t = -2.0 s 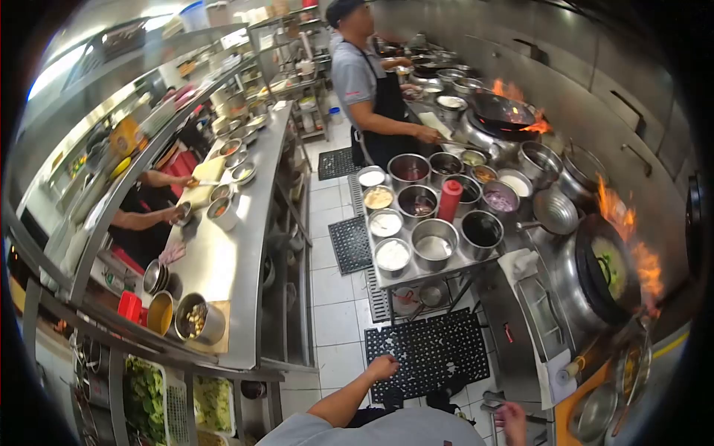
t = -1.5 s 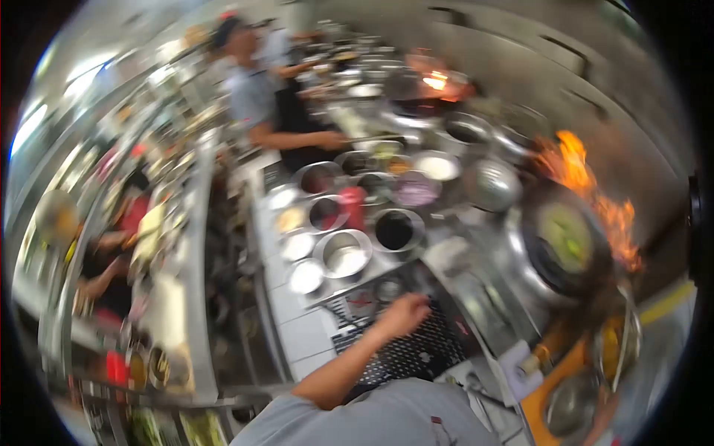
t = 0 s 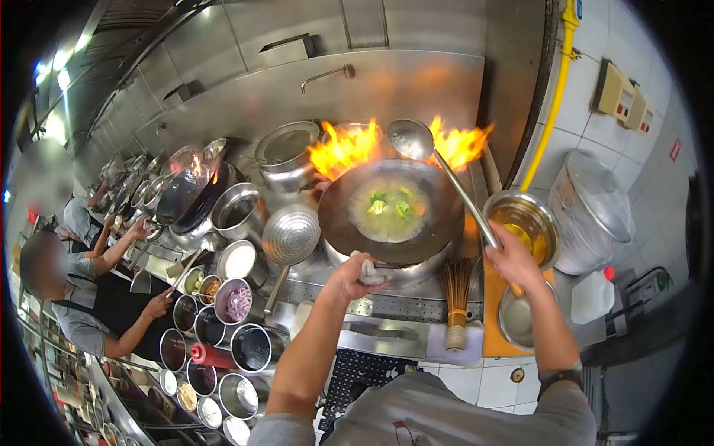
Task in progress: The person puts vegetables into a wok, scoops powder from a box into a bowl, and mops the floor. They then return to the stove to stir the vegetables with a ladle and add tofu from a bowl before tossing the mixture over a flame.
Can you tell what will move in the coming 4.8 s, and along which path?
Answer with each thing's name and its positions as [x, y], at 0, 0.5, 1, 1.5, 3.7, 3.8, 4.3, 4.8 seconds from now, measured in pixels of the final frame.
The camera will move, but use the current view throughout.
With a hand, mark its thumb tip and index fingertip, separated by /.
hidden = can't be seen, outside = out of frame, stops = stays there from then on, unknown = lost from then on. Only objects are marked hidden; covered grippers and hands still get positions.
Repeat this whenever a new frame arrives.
black wok: [390, 214] [375, 233] [349, 221] [337, 172] [383, 211] stops
long metal ladle with wooden grip: [452, 184] [419, 162] [368, 143] [313, 95] hidden [308, 143] [434, 152] [482, 237]
grey cloth: [369, 271] [342, 307] [312, 309] [320, 279] hidden [299, 428] [305, 320] [308, 314]
left hand: [372, 255]/[379, 258] [344, 295]/[351, 291] [308, 293]/[325, 290] [308, 267]/[329, 253] unknown
right hand: [490, 251]/[488, 227] [461, 193]/[449, 174] [399, 148]/[386, 147] [322, 82]/[321, 83] unknown

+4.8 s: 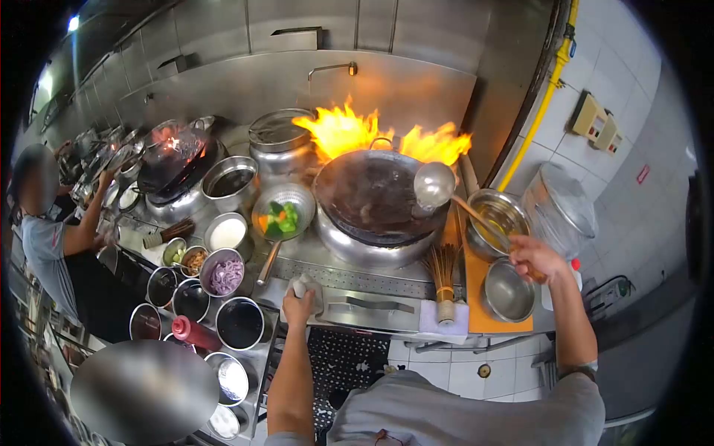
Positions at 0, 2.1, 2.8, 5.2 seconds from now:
long metal ladle with wooden grip: [474, 217] hidden [299, 122] hidden

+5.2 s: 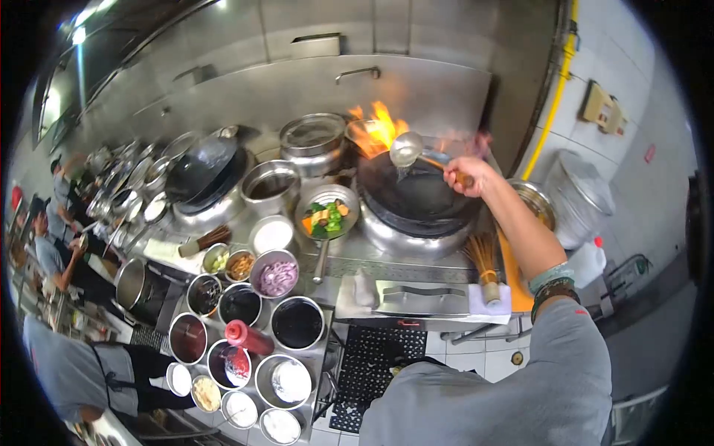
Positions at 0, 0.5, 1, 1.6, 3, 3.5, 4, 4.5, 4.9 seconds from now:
black wok: [419, 190] [419, 190] [420, 185] [383, 122] [426, 188] stops
long metal ladle with wooden grip: hidden [531, 193] [537, 197] [535, 200] [551, 224] [487, 182] [477, 175] [345, 368] [338, 391]

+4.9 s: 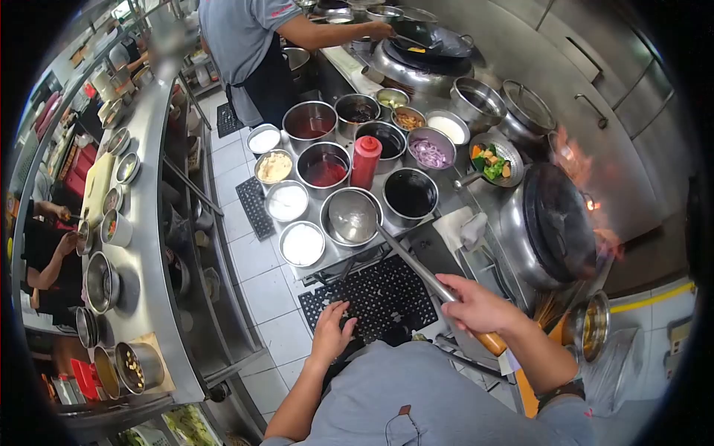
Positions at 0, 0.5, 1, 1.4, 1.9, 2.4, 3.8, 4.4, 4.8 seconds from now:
long metal ladle with wooden grip: [407, 259] [453, 250] [582, 240] [591, 246] [482, 164] [483, 160] [489, 165] stops
left hand: [355, 321]/[348, 306] [378, 311]/[374, 298] [462, 289]/[462, 278] [482, 268]/[485, 250] [483, 230]/[483, 198] [470, 239]/[470, 210] [467, 258]/[468, 235] [466, 247]/[464, 227] [462, 247]/[460, 227]
right hand: [446, 309]/[438, 281] [498, 314]/[482, 289] [581, 293]/[580, 277] [579, 295]/[591, 276] [483, 209]/[487, 191] [485, 206]/[490, 186] [491, 209]/[494, 190] stops

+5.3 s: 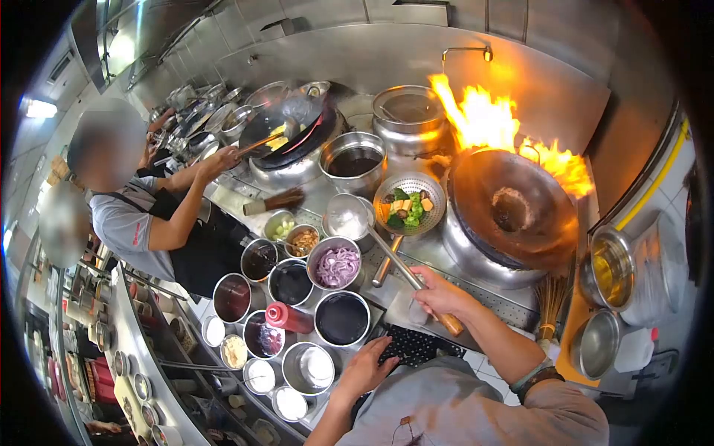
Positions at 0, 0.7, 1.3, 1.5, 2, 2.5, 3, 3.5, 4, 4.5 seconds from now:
long metal ladle with wooden grip: [388, 253] [455, 241] [556, 245] [556, 232] [562, 247] [550, 238] [549, 246] [562, 255] [587, 243] [620, 288]
perforated metal strainer with handle: [409, 204] [409, 204] [409, 204] [409, 204] [410, 204] [411, 222] [405, 211] [448, 180] [507, 170] [411, 206]
left hand: [397, 359]/[389, 339] [394, 360]/[390, 338] [456, 335]/[453, 311] [520, 279]/[518, 256] [415, 269]/[401, 253] [421, 272]/[421, 274] [409, 315]/[403, 309] [433, 282]/[427, 275] [458, 223]/[462, 191] [388, 267]/[390, 266]
right hand: [414, 297]/[410, 275] [493, 298]/[480, 277] [559, 288]/[563, 265] [559, 279]/[564, 256] [575, 290]/[572, 275] [558, 281]/[557, 266] [561, 287]/[559, 271] [561, 282]/[566, 263] [593, 303]/[599, 271] [595, 347]/[612, 324]

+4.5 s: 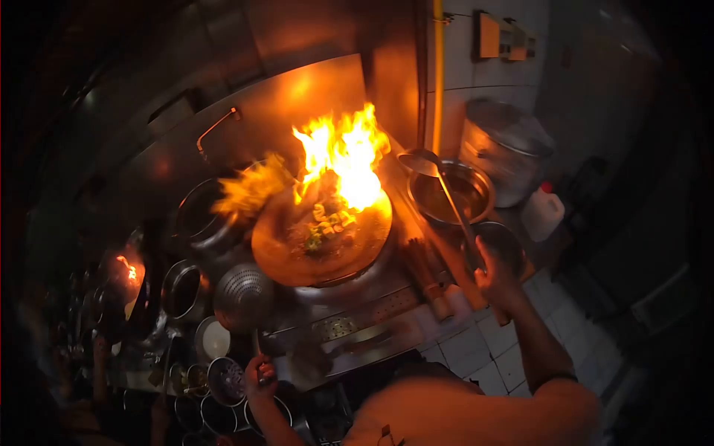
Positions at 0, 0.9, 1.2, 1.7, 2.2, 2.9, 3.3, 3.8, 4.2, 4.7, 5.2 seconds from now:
black wok: [321, 232] [321, 232] [321, 232] [331, 234] [331, 233] [310, 224] [319, 247] [301, 237] [312, 244] [310, 260] hidden
long metal ladle with wooden grip: [455, 210] [362, 229] [404, 221] [399, 235] [384, 238] [366, 238] [346, 240] [346, 258] [324, 255] [310, 260] outside
grey cloth: [309, 362] [308, 358] [324, 303] [355, 293] [348, 294] [348, 305] [333, 309] [326, 329] [328, 308] [367, 357] outside
left hand: [259, 358]/[260, 356] [316, 364]/[302, 360] [310, 292]/[327, 296] [350, 277]/[354, 278] [337, 280]/[346, 277] [345, 296]/[343, 285] [318, 293]/[322, 290] [334, 328]/[318, 314] [323, 295]/[331, 291] [345, 342]/[365, 340] outside
right hand: [477, 273]/[478, 240] [398, 261]/[385, 243] [452, 245]/[437, 223] [468, 238]/[440, 225] [448, 250]/[421, 238] [386, 246]/[387, 247] [372, 226]/[369, 230] [386, 263]/[385, 262] [371, 279]/[348, 266] [389, 254]/[383, 260] outside

